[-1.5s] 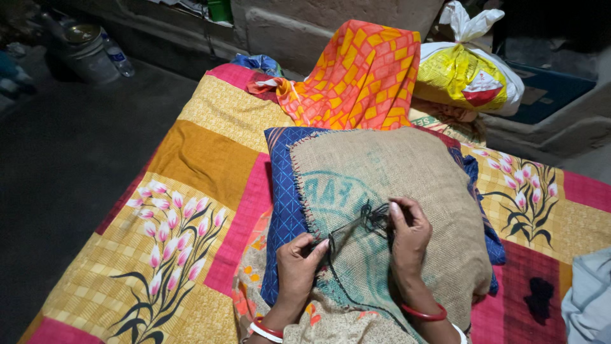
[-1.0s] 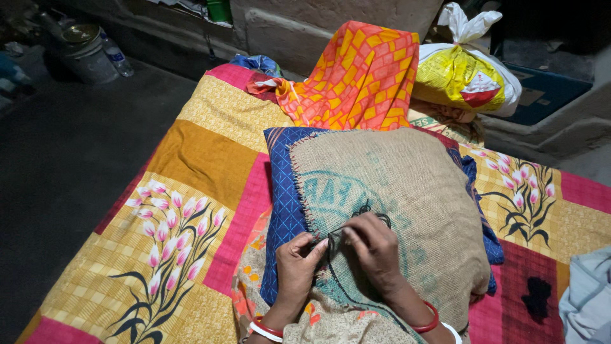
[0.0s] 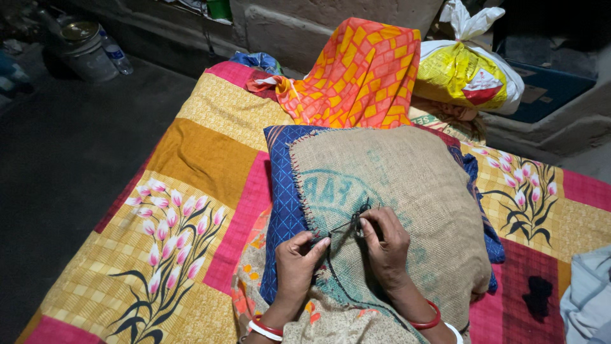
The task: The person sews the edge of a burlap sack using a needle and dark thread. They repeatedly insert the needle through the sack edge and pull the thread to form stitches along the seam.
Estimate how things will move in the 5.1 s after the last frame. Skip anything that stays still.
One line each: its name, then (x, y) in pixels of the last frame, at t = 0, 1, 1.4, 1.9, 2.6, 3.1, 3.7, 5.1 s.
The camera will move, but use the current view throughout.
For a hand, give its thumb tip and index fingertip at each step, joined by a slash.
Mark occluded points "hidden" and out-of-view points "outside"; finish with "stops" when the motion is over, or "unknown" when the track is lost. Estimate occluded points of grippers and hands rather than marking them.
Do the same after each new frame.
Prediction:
left hand: (328, 241)/(326, 240) (319, 233)/(321, 247) stops
right hand: (363, 220)/(366, 218) (342, 229)/(343, 226) (366, 221)/(356, 206) (334, 251)/(328, 252) (333, 250)/(327, 250) (334, 248)/(327, 249) (333, 245)/(327, 247) (331, 244)/(328, 246)

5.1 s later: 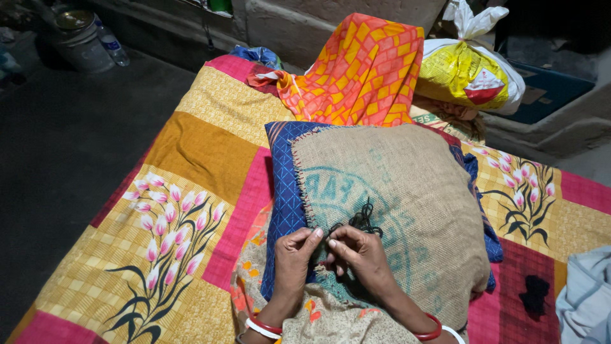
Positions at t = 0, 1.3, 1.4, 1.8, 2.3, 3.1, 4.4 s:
needle with black thread: (360, 221) (352, 231) (351, 240) (339, 231) (336, 234) (341, 233) (348, 233)
left hand: (321, 232)/(325, 242) (330, 246)/(319, 245) stops
right hand: (332, 242)/(328, 244) (434, 206)/(432, 203) (495, 201)/(492, 198) (348, 233)/(343, 220) (338, 233)/(339, 223) (348, 234)/(341, 214) (360, 217)/(354, 205)

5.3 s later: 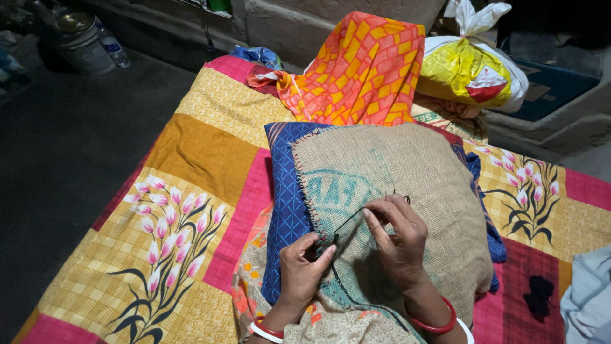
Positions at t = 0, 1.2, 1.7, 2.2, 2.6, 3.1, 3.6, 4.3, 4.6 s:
needle with black thread: (351, 218) (367, 240) (332, 256) (330, 248) (329, 249) (327, 248) (327, 249) (325, 238) (324, 239)
left hand: (334, 248)/(323, 239) (321, 231)/(329, 230) (319, 227)/(327, 230) (317, 227)/(326, 230) (316, 228)/(325, 231) (315, 226)/(322, 231) (317, 227)/(325, 232) (326, 241)/(325, 245) (326, 243)/(326, 244)
right hand: (365, 211)/(368, 206) (335, 294)/(345, 288) (361, 245)/(353, 209) (336, 248)/(332, 247) (335, 245)/(331, 247) (334, 243)/(329, 243) (335, 237)/(335, 241) (329, 232)/(329, 227) (326, 232)/(327, 225)

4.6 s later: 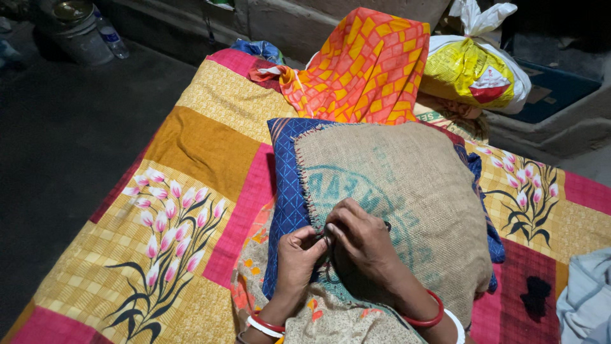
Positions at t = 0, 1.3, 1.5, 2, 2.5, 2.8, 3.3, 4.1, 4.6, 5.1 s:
needle with black thread: (328, 235) (342, 241) (341, 239) (340, 236) (351, 229) (337, 233) (354, 218) (381, 211) (392, 205) (387, 209)
left hand: (330, 239)/(329, 240) (332, 235)/(326, 242) (331, 235)/(327, 240) (332, 237)/(328, 239) (332, 237)/(327, 238) (330, 238)/(325, 240) (332, 235)/(328, 239) (333, 236)/(327, 240) (331, 235)/(327, 239) (326, 227)/(329, 234)
right hand: (330, 228)/(332, 221) (459, 153)/(457, 150) (422, 186)/(421, 175) (343, 231)/(343, 223) (410, 196)/(413, 182) (345, 233)/(344, 222) (367, 215)/(366, 201) (395, 199)/(397, 198) (411, 192)/(412, 191) (407, 207)/(410, 180)

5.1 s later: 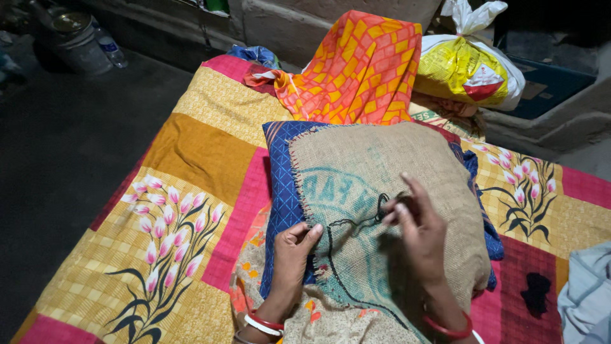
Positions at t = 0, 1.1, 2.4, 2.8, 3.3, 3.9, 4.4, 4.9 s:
needle with black thread: (380, 209) (378, 232) (381, 231) (381, 231) (380, 232) (387, 229) (392, 230) (353, 228)
left hand: (320, 229)/(323, 235) (317, 229)/(320, 240) (319, 230)/(321, 241) (317, 230)/(322, 239) (317, 231)/(323, 242) (318, 232)/(320, 242) (325, 243)/(320, 239) (329, 242)/(321, 237)
right hand: (400, 207)/(402, 180) (330, 248)/(325, 245) (332, 240)/(328, 242) (330, 241)/(326, 240) (329, 240)/(327, 240) (328, 240)/(333, 227) (327, 227)/(331, 220) (478, 198)/(480, 200)

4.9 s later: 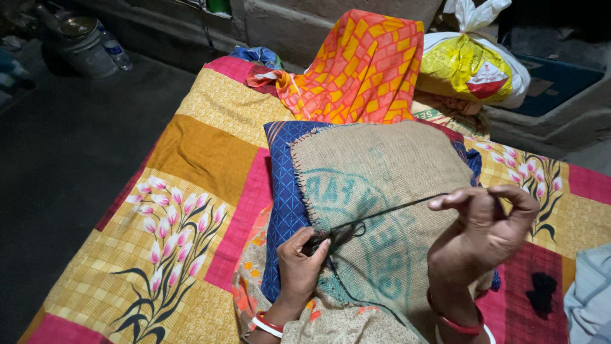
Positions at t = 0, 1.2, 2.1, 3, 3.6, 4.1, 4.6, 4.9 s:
needle with black thread: (350, 227) (340, 231) (367, 208) (336, 224) (336, 227) (339, 221) (364, 224) (364, 227)
left hand: (327, 241)/(319, 237) (327, 242)/(316, 241) (327, 242)/(318, 237) (327, 241)/(317, 241) (327, 242)/(317, 239) (328, 241)/(319, 236) (317, 224)/(322, 233) (314, 223)/(319, 233)
right hand: (474, 196)/(477, 198) (355, 224)/(349, 207) (334, 233)/(334, 222) (343, 221)/(345, 214) (337, 228)/(340, 219) (348, 217)/(351, 210) (330, 255)/(330, 251) (329, 262)/(329, 255)

